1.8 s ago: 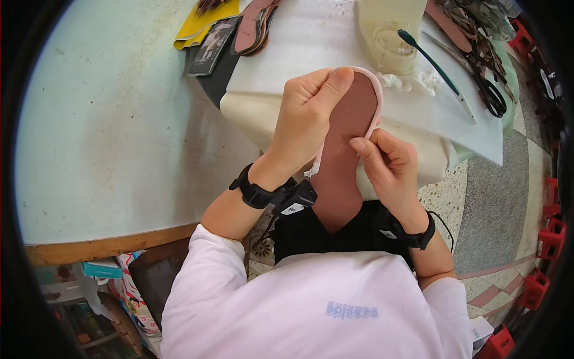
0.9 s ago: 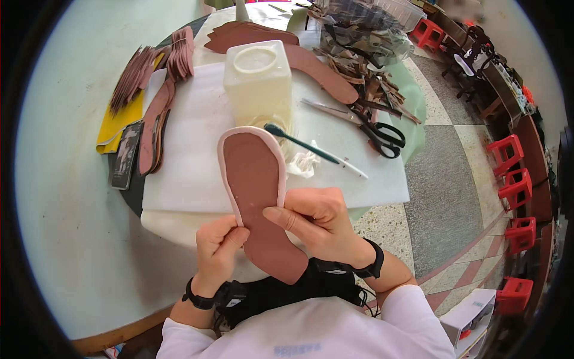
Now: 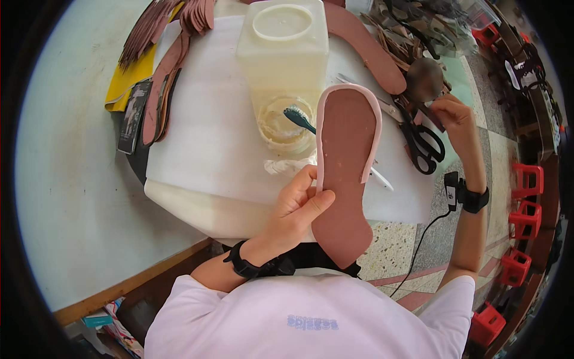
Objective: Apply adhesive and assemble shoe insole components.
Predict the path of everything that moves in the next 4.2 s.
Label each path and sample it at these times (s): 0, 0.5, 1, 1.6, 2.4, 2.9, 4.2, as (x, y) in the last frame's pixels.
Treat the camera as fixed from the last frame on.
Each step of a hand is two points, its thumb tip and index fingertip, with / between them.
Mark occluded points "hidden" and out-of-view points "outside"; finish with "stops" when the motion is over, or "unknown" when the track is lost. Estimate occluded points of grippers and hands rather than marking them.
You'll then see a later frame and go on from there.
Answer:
brown insole with pink edging: (343, 175) (323, 175) (317, 172) (309, 190) (301, 199) (295, 193) (291, 188)
short pink edging strip: hidden hidden hidden (384, 179) (338, 198) (341, 222) (326, 217)
left hand: (331, 192)/(336, 176) (310, 190)/(317, 173) (303, 184)/(314, 170) (293, 193)/(299, 179) (293, 218)/(288, 201) (293, 210)/(285, 198) (292, 207)/(285, 197)
right hand: (438, 113)/(434, 108) (434, 111)/(429, 107) (436, 107)/(431, 100) (411, 190)/(399, 176) (337, 211)/(344, 176) (349, 224)/(340, 191) (324, 205)/(329, 195)

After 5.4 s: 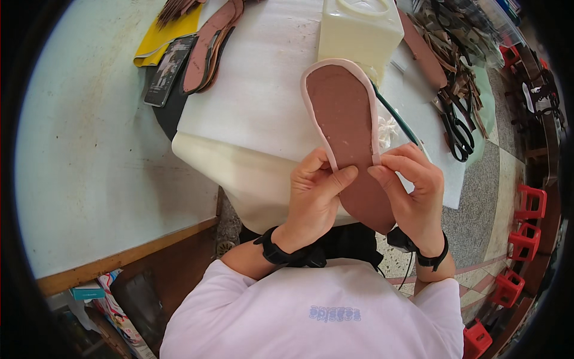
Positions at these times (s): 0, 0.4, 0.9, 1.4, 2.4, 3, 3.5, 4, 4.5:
brown insole with pink edging: (352, 146) (352, 164) (361, 199) (376, 201) (382, 217) (394, 227) (419, 236) (431, 261) (472, 213)
short pink edging strip: (380, 174) (376, 186) (371, 199) (387, 191) (401, 200) (410, 208) (430, 219) (439, 220) (457, 183)
black-handled scissors: (448, 115) (448, 115) (448, 115) (448, 115) (448, 115) (448, 115) (448, 115) (448, 115) (434, 107)
left hand: (351, 171)/(348, 156) (303, 169)/(296, 145) (333, 198)/(348, 196) (357, 193)/(362, 190) (378, 201)/(380, 200) (389, 211)/(395, 210) (407, 217)/(414, 214) (419, 235)/(427, 233) (435, 198)/(443, 192)
right hand: (377, 169)/(378, 165) (385, 181)/(393, 182) (388, 206)/(392, 206) (407, 198)/(409, 186) (427, 205)/(414, 196) (432, 204)/(426, 201) (449, 219)/(444, 215) (448, 211)/(441, 210) (454, 144)/(454, 124)

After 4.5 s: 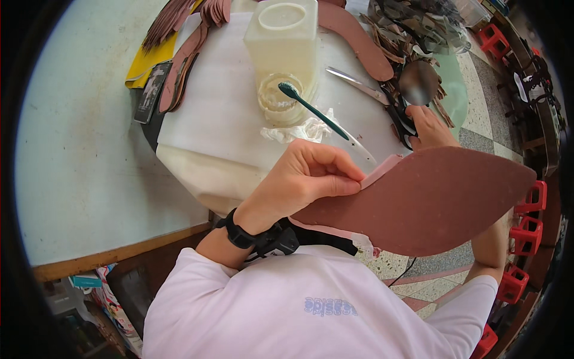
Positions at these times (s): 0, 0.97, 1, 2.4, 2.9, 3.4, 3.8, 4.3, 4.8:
brown insole with pink edging: (404, 202) (391, 226) (391, 229) (379, 235) (382, 223) (382, 221) (377, 213) (379, 204) (382, 221)
short pink edging strip: (380, 171) (383, 190) (382, 192) (376, 198) (370, 191) (368, 190) (360, 183) (360, 179) (365, 193)
black-handled scissors: (387, 101) (421, 185) (422, 189) (387, 200) (379, 190) (379, 187) (374, 179) (371, 175) (375, 191)
left hand: (354, 186)/(362, 180) (355, 196)/(356, 194) (355, 197)/(357, 195) (350, 202)/(352, 200) (353, 198)/(357, 192) (348, 198)/(359, 187) (335, 191)/(346, 181) (348, 182)/(355, 179) (349, 195)/(360, 191)
right hand: (414, 137)/(411, 115) (470, 235)/(429, 220) (470, 236)/(428, 223) (444, 244)/(408, 228) (431, 226)/(403, 224) (425, 225)/(404, 221) (421, 220)/(402, 216) (417, 219)/(403, 214) (414, 220)/(403, 217)

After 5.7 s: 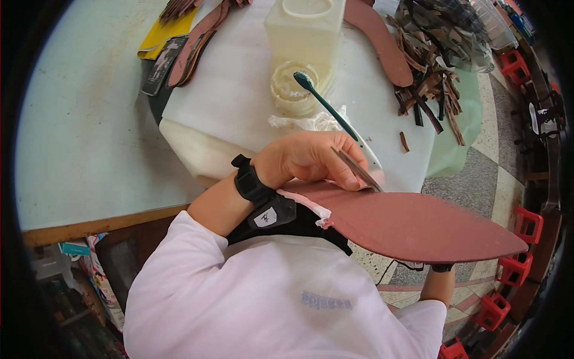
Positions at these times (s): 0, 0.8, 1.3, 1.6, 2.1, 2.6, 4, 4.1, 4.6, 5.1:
brown insole with pink edging: (386, 219) (382, 156) (374, 136) (342, 137) (316, 121) (301, 131) (247, 92) (245, 88) (238, 68) (182, 58)
short pink edging strip: (365, 186) (348, 147) (339, 152) (325, 153) (303, 154) (280, 156) (241, 120) (239, 119) (234, 88) (184, 52)
black-handled scissors: (375, 187) (384, 102) (409, 120) stops
left hand: (352, 188)/(358, 185) (330, 154)/(339, 150) (325, 161)/(332, 148) (304, 154)/(310, 151) (284, 149)/(292, 154) (265, 157)/(274, 156) (222, 137)/(231, 146) (218, 136)/(229, 144) (202, 130)/(217, 126) (170, 84)/(181, 86)
right hand: (410, 227)/(406, 223) (430, 151)/(431, 132) (361, 176)/(363, 162) (340, 176)/(340, 164) (319, 157)/(319, 147) (306, 156)/(300, 159) (246, 145)/(248, 145) (242, 146)/(242, 144) (225, 116)/(228, 119) (219, 143)/(223, 142)

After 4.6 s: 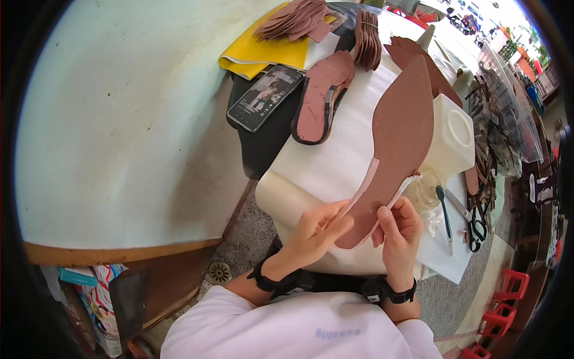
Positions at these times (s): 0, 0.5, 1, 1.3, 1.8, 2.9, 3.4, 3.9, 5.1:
brown insole with pink edging: (393, 160) (320, 110) (328, 98) stops
short pink edging strip: (370, 171) (310, 97) (316, 96) (309, 95) (309, 95) hidden hidden hidden hidden
plain brown insole: (472, 180) (472, 180) (472, 180) (472, 180) (467, 150) (484, 169) (429, 248) (408, 202) (393, 185)
left hand: (349, 214)/(354, 209) (311, 141)/(316, 146) (317, 143)/(293, 101) (319, 162)/(306, 107) (317, 156)/(304, 108) (425, 239)/(399, 146) (398, 294)/(410, 251) (372, 266)/(384, 245) (366, 266)/(373, 200)
right hand: (380, 209)/(376, 210) (356, 227)/(353, 225) (360, 231)/(358, 228) (408, 257)/(408, 253) (477, 162)/(481, 158) (515, 207)/(519, 204) (477, 240)/(485, 233) (440, 239)/(451, 219) (459, 237)/(460, 210)

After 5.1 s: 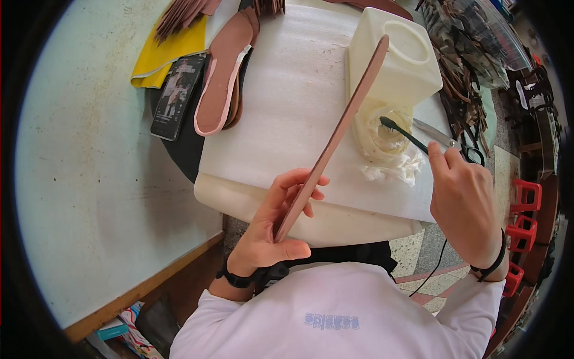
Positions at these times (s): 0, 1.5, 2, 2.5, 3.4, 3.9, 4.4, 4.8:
plain brown insole: (336, 139) (410, 163) (410, 164) (403, 167) (395, 170) (394, 167) (391, 170) (390, 171)
green and white toothbrush: (423, 148) (448, 198) (445, 203) (451, 190) (473, 157) (428, 209) (451, 187) (459, 173)
left hand: (314, 259)/(311, 169) (382, 244)/(379, 171) (379, 249)/(379, 175) (362, 255)/(373, 182) (357, 259)/(363, 185) (358, 249)/(360, 182) (361, 255)/(360, 181) (351, 256)/(356, 189)
right hand: (448, 181)/(439, 146) (454, 216)/(457, 193) (454, 219)/(460, 198) (458, 209)/(462, 187) (471, 182)/(479, 164) (438, 217)/(444, 199) (449, 206)/(456, 186) (461, 194)/(467, 172)

